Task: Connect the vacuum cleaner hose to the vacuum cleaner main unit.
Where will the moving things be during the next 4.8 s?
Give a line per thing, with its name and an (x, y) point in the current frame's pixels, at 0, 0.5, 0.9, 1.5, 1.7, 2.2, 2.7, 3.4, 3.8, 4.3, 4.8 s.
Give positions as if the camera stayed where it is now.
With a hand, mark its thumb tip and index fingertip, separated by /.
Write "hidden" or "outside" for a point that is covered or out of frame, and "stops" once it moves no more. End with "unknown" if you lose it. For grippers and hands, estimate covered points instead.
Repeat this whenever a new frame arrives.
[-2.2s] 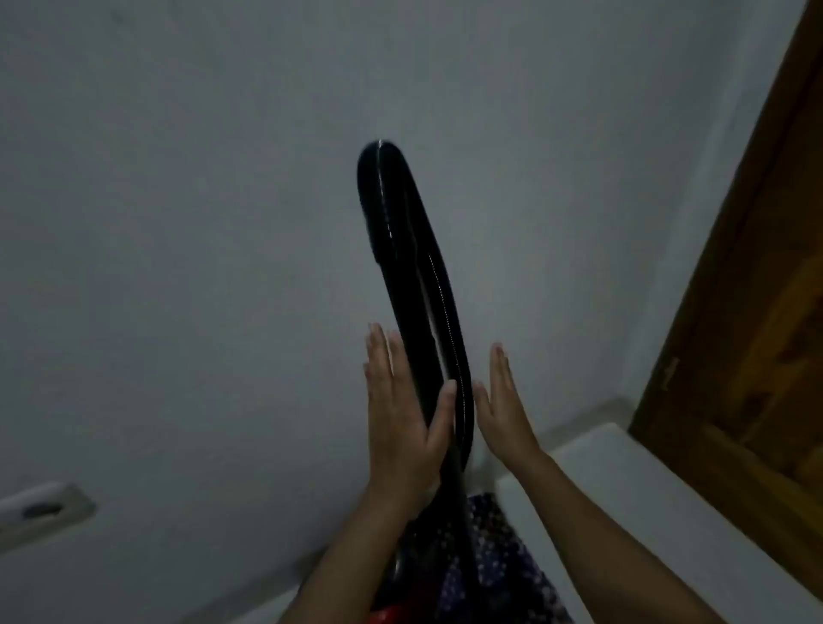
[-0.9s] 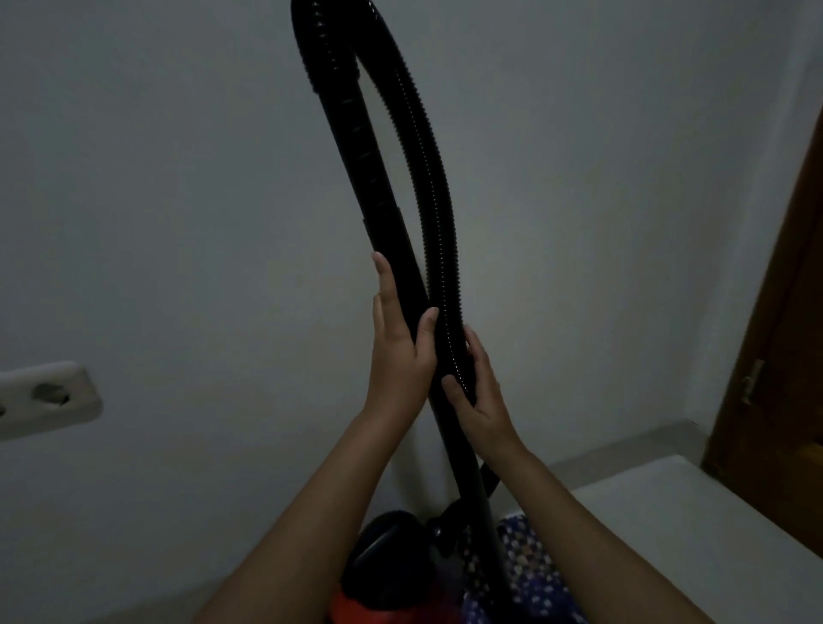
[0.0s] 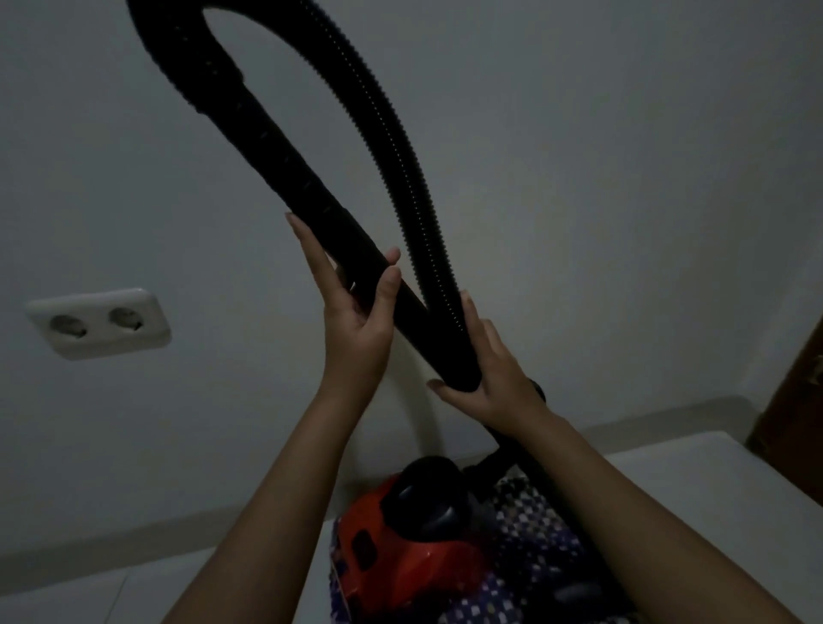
red and black vacuum cleaner body: (414, 534) (414, 534) (430, 535) (400, 549) (361, 528) hidden hidden hidden outside outside outside
black vacuum hose with wand and floor nozzle: (411, 309) (463, 363) (480, 385) (515, 332) (526, 161) hidden hidden hidden outside outside outside
left hand: (393, 267)/(296, 215) (443, 347)/(378, 313) (441, 487)/(429, 451) (439, 512)/(446, 468) (423, 483)/(438, 429) outside/(29, 154) unknown
right hand: (429, 381)/(472, 288) (488, 404)/(508, 333) (509, 418)/(524, 357) (537, 401)/(551, 326) (542, 306)/(579, 203) unknown

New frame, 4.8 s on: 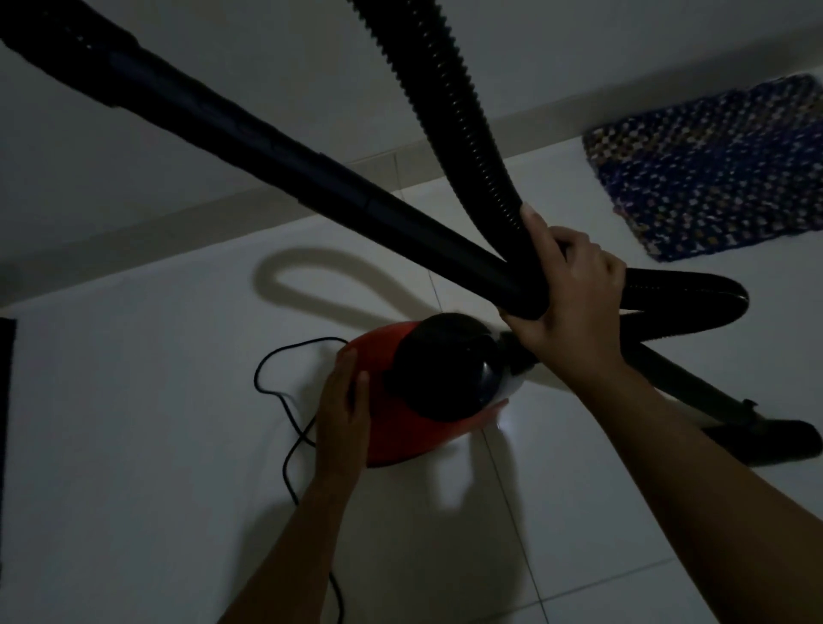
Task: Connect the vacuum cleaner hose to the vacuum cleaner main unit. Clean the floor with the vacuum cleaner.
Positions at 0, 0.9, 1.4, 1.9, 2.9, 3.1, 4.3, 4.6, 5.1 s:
black vacuum hose with wand and floor nozzle: (469, 268) (438, 301) (424, 315) (411, 325) (570, 382) (717, 374) outside outside outside
left hand: (367, 373)/(358, 345) (361, 382)/(338, 360) (361, 386)/(341, 366) (408, 347)/(398, 303) (557, 439)/(561, 396) (703, 453)/(662, 416) outside outside outside
right hand: (498, 300)/(526, 203) (455, 323)/(472, 242) (450, 334)/(457, 254) (442, 356)/(443, 258) (538, 406)/(554, 298) (658, 436)/(717, 350) outside outside outside

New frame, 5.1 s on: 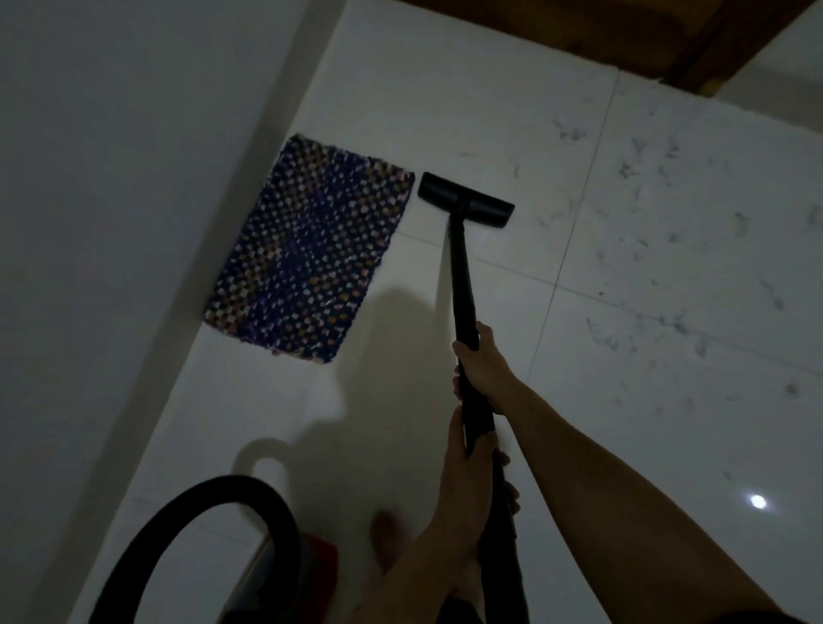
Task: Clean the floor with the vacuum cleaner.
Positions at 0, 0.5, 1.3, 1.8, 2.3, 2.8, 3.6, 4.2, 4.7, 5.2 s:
black vacuum hose with wand and floor nozzle: (473, 386) (432, 247) (409, 212) (365, 254) (485, 232) (577, 182) (642, 149) (544, 143) (522, 150) (510, 224)
left hand: (490, 426)/(473, 393) (437, 271)/(429, 257) (417, 228)/(405, 220) (365, 277)/(358, 263) (484, 258)/(474, 245) (595, 191)/(573, 183) (662, 142)/(658, 141) (562, 138)/(554, 135) (538, 136)/(530, 142) (524, 224)/(535, 222)
right hand: (454, 342)/(467, 317) (416, 220)/(434, 206) (397, 188)/(402, 170) (356, 224)/(359, 210) (472, 220)/(474, 206) (560, 163)/(562, 148) (620, 136)/(627, 123) (528, 124)/(547, 111) (510, 131)/(532, 114) (499, 205)/(524, 185)

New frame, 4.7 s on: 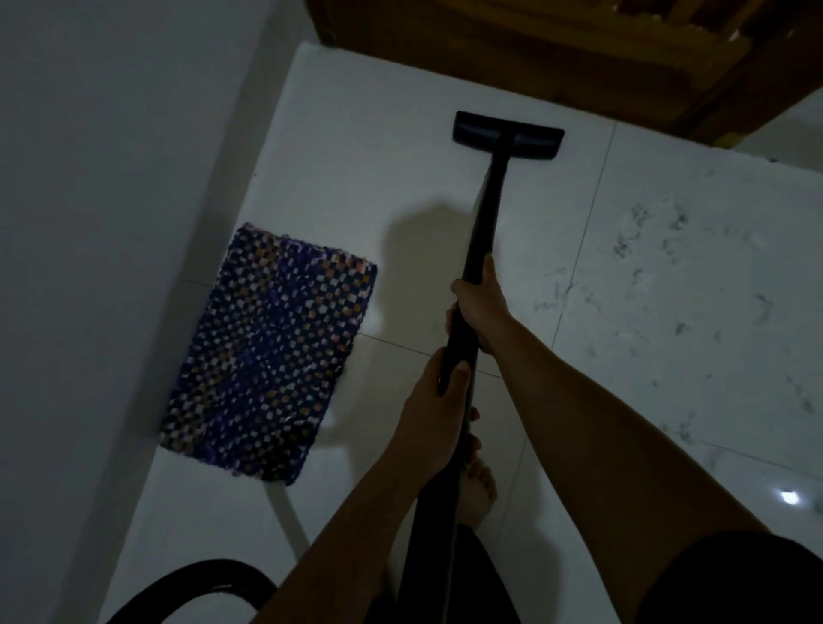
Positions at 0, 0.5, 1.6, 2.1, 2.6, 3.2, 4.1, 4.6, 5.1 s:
black vacuum hose with wand and floor nozzle: (463, 335) (439, 464) outside outside outside outside outside outside outside
left hand: (468, 362)/(466, 345) (437, 529)/(449, 534) outside outside outside outside outside outside outside
right hand: (455, 291)/(486, 255) (436, 405)/(472, 362) (508, 575)/(528, 523) (514, 622)/(540, 563) outside outside outside outside outside/(684, 590)

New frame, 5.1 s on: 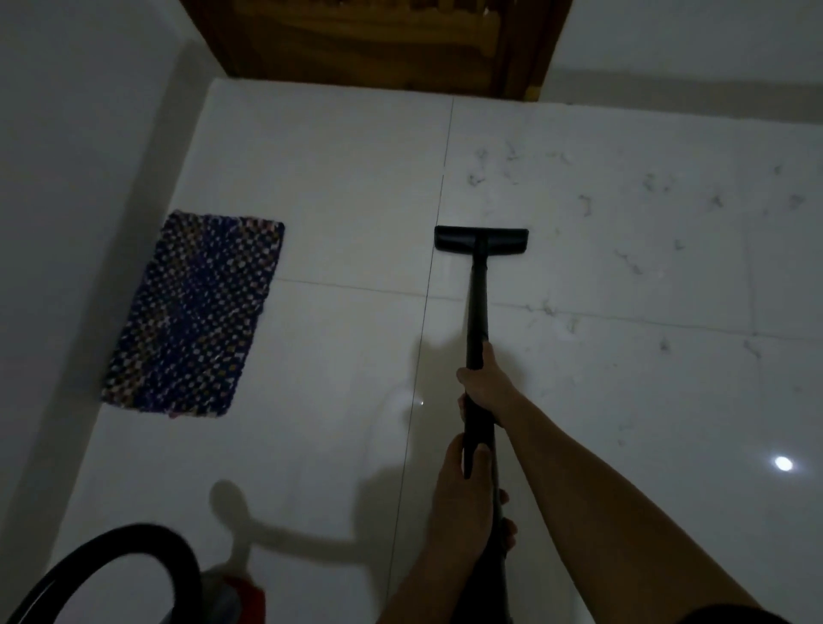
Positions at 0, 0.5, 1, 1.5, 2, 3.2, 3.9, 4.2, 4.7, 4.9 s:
black vacuum hose with wand and floor nozzle: (478, 412) (480, 309) (504, 244) (542, 190) (569, 180) (583, 273) (603, 355) (622, 391) (635, 496) (646, 547)
left hand: (485, 445)/(486, 428) (489, 316)/(487, 312) (516, 239)/(516, 243) (557, 177)/(554, 185) (583, 160)/(579, 169) (605, 267)/(604, 275) (636, 368)/(626, 366) (662, 417)/(653, 412) (683, 549)/(671, 531) (700, 609)/(703, 601)
right hand: (460, 379)/(481, 341) (462, 284)/(484, 255) (485, 224)/(504, 200) (525, 174)/(544, 154) (553, 160)/(572, 140) (563, 246)/(583, 223) (575, 320)/(593, 290) (589, 351)/(606, 315) (598, 442)/(617, 399) (603, 477)/(622, 429)

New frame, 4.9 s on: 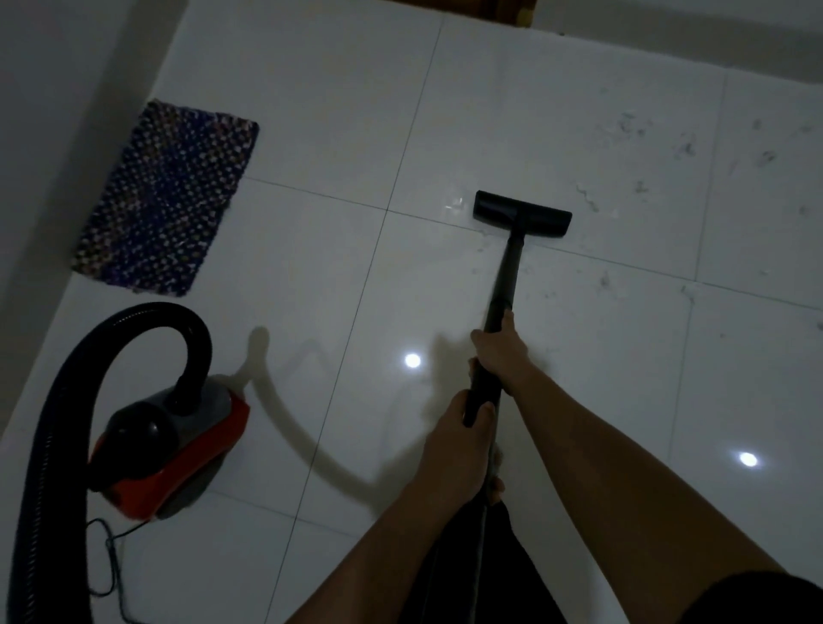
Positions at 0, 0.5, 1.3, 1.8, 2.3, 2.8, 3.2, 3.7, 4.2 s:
black vacuum hose with wand and floor nozzle: (486, 380) (512, 447) (460, 514) (430, 562) outside (535, 605) (581, 539) (589, 427) (613, 296)
left hand: (493, 399)/(499, 396) (529, 483)/(544, 483) (462, 569)/(474, 579) outside/(430, 599) outside outside (611, 597)/(601, 568) (612, 456)/(602, 441) (640, 300)/(640, 298)
right hand: (476, 337)/(508, 306) (492, 395)/(522, 357) (453, 450)/(493, 412) (431, 494)/(475, 452) (478, 554)/(509, 515) (524, 525)/(550, 489) (562, 474)/(598, 440) (570, 380)/(599, 348) (589, 267)/(615, 241)

